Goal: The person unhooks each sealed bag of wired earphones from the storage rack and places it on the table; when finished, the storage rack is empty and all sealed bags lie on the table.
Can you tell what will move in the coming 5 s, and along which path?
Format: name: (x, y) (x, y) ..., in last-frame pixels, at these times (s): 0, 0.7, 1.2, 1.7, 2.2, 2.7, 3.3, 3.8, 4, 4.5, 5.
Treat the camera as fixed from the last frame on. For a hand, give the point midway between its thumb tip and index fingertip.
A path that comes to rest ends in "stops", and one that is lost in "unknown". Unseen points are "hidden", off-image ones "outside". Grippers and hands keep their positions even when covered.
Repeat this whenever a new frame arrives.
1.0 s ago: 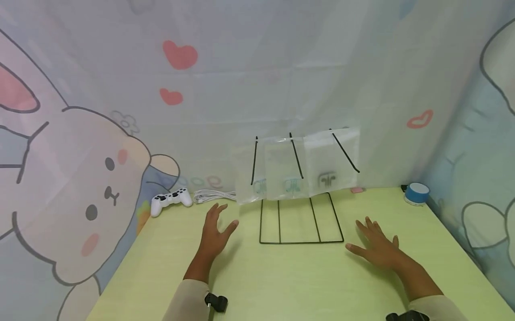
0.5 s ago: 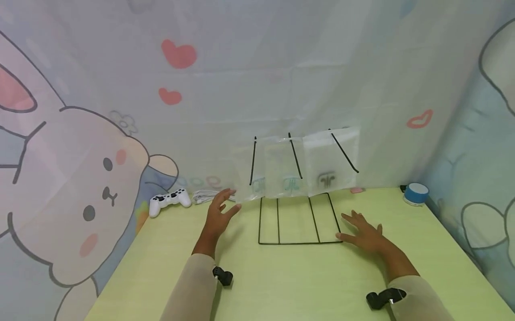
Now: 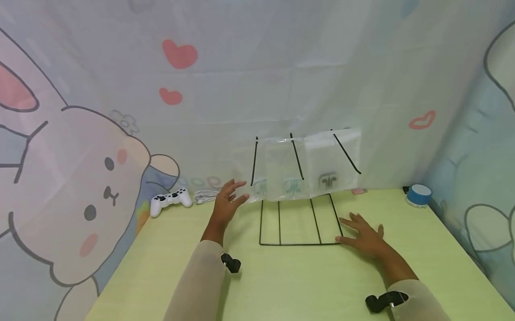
clear bag with light blue earphones: (252, 172) (253, 176) (252, 179) (250, 182) (247, 186) (245, 192) (243, 197) (241, 203) (241, 206) (242, 213) (242, 223)
left hand: (246, 187) (251, 183) (255, 183) (252, 184) (245, 188) (242, 194) (238, 199) (235, 206) (234, 209) (233, 217) (234, 227)

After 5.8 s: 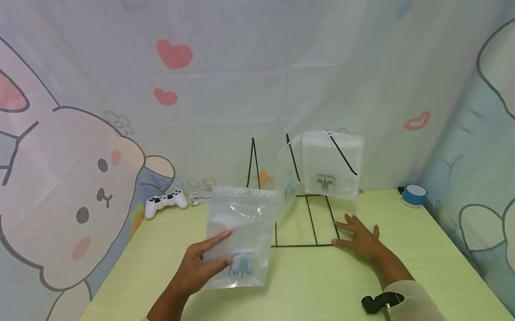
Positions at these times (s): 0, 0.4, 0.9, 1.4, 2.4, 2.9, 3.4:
clear bag with light blue earphones: (240, 236) (239, 234) (228, 222) (227, 225) (228, 230) (229, 233) (230, 235)
left hand: (231, 240) (230, 235) (221, 220) (223, 219) (226, 227) stops

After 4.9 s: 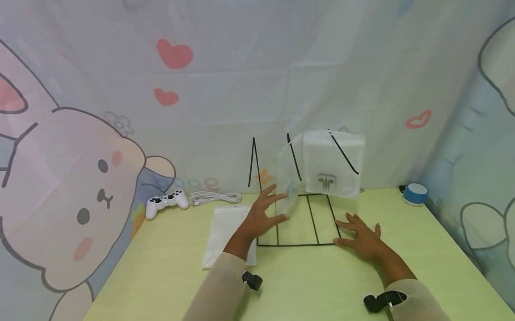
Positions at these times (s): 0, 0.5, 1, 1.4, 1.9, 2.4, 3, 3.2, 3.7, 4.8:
clear bag with teal earphones: (289, 176) (289, 176) (288, 176) (288, 181) (288, 188) (288, 196) (288, 204) (289, 207) (291, 213) (293, 226)
left hand: (285, 203) (295, 197) (292, 190) (288, 191) (285, 196) (284, 202) (282, 209) (282, 212) (282, 219) (284, 233)

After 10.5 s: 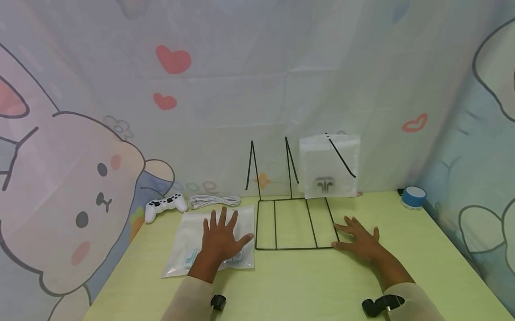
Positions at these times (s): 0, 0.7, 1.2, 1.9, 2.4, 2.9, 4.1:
left hand: (243, 219) (270, 221) (286, 227) (283, 229) unknown

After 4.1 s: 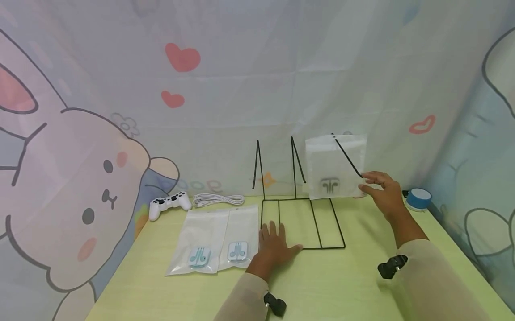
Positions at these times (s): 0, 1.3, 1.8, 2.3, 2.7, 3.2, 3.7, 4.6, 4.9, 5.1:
clear bag with black earphones: (336, 167) (335, 168) (343, 172) (355, 173) (359, 178) (365, 188) (373, 199) (378, 216) (375, 227) (377, 227)
right hand: (352, 179) (333, 176) (343, 175) (354, 174) (361, 179) (368, 190) (374, 199) (382, 217) (376, 218) (375, 217)

